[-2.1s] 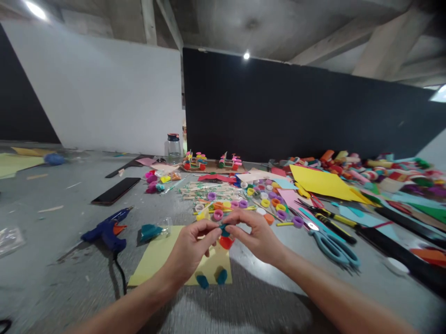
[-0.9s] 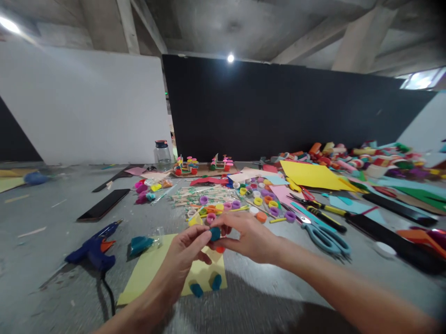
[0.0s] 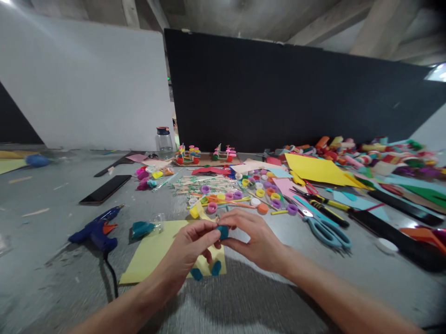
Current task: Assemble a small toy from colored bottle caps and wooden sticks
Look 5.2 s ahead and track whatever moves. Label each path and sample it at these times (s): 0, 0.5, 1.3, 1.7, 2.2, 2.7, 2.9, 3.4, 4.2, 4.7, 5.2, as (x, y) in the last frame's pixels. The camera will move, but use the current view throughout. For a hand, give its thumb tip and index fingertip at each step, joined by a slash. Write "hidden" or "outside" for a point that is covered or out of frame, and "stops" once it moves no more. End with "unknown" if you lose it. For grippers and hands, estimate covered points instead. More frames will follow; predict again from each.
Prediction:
teal modeling clay piece: (222, 232) (223, 234) (220, 233) (219, 234) (224, 239) (228, 236) (229, 240) (230, 242) stops
left hand: (224, 230)/(225, 234) (226, 233)/(228, 239) (222, 231)/(224, 240) (222, 232)/(225, 239) (226, 237)/(226, 245) (225, 236)/(226, 246) (227, 238)/(227, 249) (229, 240)/(227, 252) stops
right hand: (221, 242)/(218, 229) (222, 243)/(218, 229) (226, 246)/(215, 215) (226, 254)/(215, 217) (221, 250)/(217, 231) (224, 250)/(222, 226) (223, 252)/(222, 236) (223, 252)/(223, 239) stops

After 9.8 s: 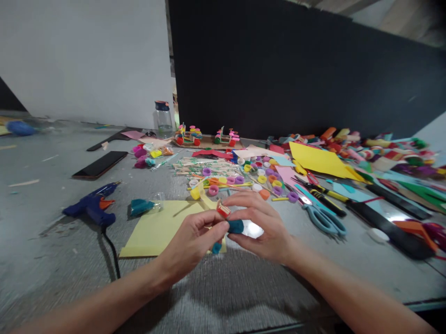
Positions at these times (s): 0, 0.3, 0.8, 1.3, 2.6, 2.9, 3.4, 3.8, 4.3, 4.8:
right hand: (228, 234)/(227, 222) (226, 234)/(226, 222) (227, 233)/(227, 221) (228, 235)/(228, 224) (226, 239)/(225, 225) (228, 241)/(223, 219) (232, 243)/(224, 216) (228, 238)/(227, 223) stops

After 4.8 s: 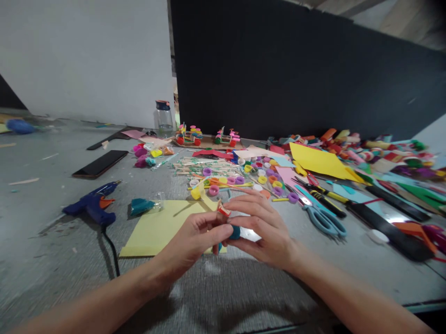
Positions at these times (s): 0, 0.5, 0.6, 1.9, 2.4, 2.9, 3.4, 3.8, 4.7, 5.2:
left hand: (235, 230)/(233, 238) (236, 227)/(229, 238) (235, 227)/(229, 237) (235, 227)/(232, 237) (232, 221)/(229, 237) (232, 221)/(227, 237) (230, 219)/(223, 236) (234, 227)/(228, 238) (235, 224)/(227, 240) (232, 222)/(224, 240)

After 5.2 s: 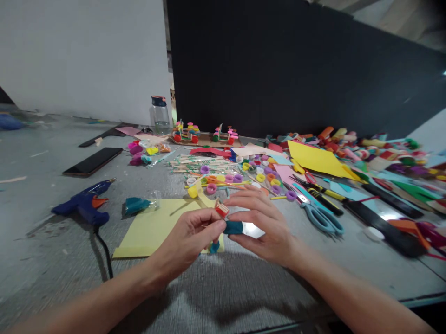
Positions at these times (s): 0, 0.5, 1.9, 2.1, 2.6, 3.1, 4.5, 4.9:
teal modeling clay piece: (233, 227) (234, 227) (229, 219) stops
left hand: (229, 222)/(221, 240) (229, 221)/(225, 235) (226, 217)/(223, 231) (226, 218)/(223, 232) (226, 218)/(223, 231) (231, 223)/(230, 231) (228, 220)/(226, 233) (227, 219)/(220, 235)
right hand: (229, 233)/(228, 223) (230, 234)/(228, 222) (250, 199)/(254, 207) (246, 202)/(251, 205) (250, 201)/(242, 205) (225, 233)/(226, 217) stops

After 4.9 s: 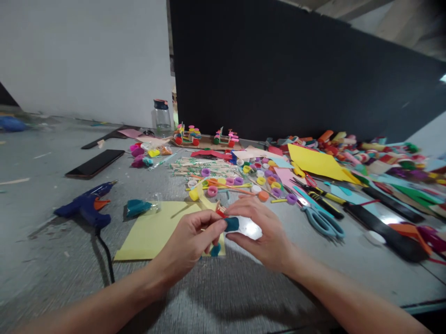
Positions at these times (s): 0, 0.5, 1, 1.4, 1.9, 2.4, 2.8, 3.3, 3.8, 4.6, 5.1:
left hand: (229, 222)/(222, 238) (230, 223)/(224, 238) (231, 225)/(225, 241) (232, 226)/(228, 240) (228, 229)/(230, 235) (228, 225)/(231, 221) (227, 223)/(229, 220) (227, 217)/(229, 217) (229, 219)/(232, 224) (230, 220)/(230, 230) (229, 219)/(227, 232)
right hand: (227, 235)/(226, 218) (228, 234)/(227, 220) (228, 236)/(227, 223) (230, 235)/(227, 221) (234, 225)/(231, 225) (233, 221)/(232, 221) (229, 227)/(229, 219) (234, 226)/(222, 212) (231, 234)/(223, 213) (228, 248)/(221, 206) (227, 253)/(224, 201)

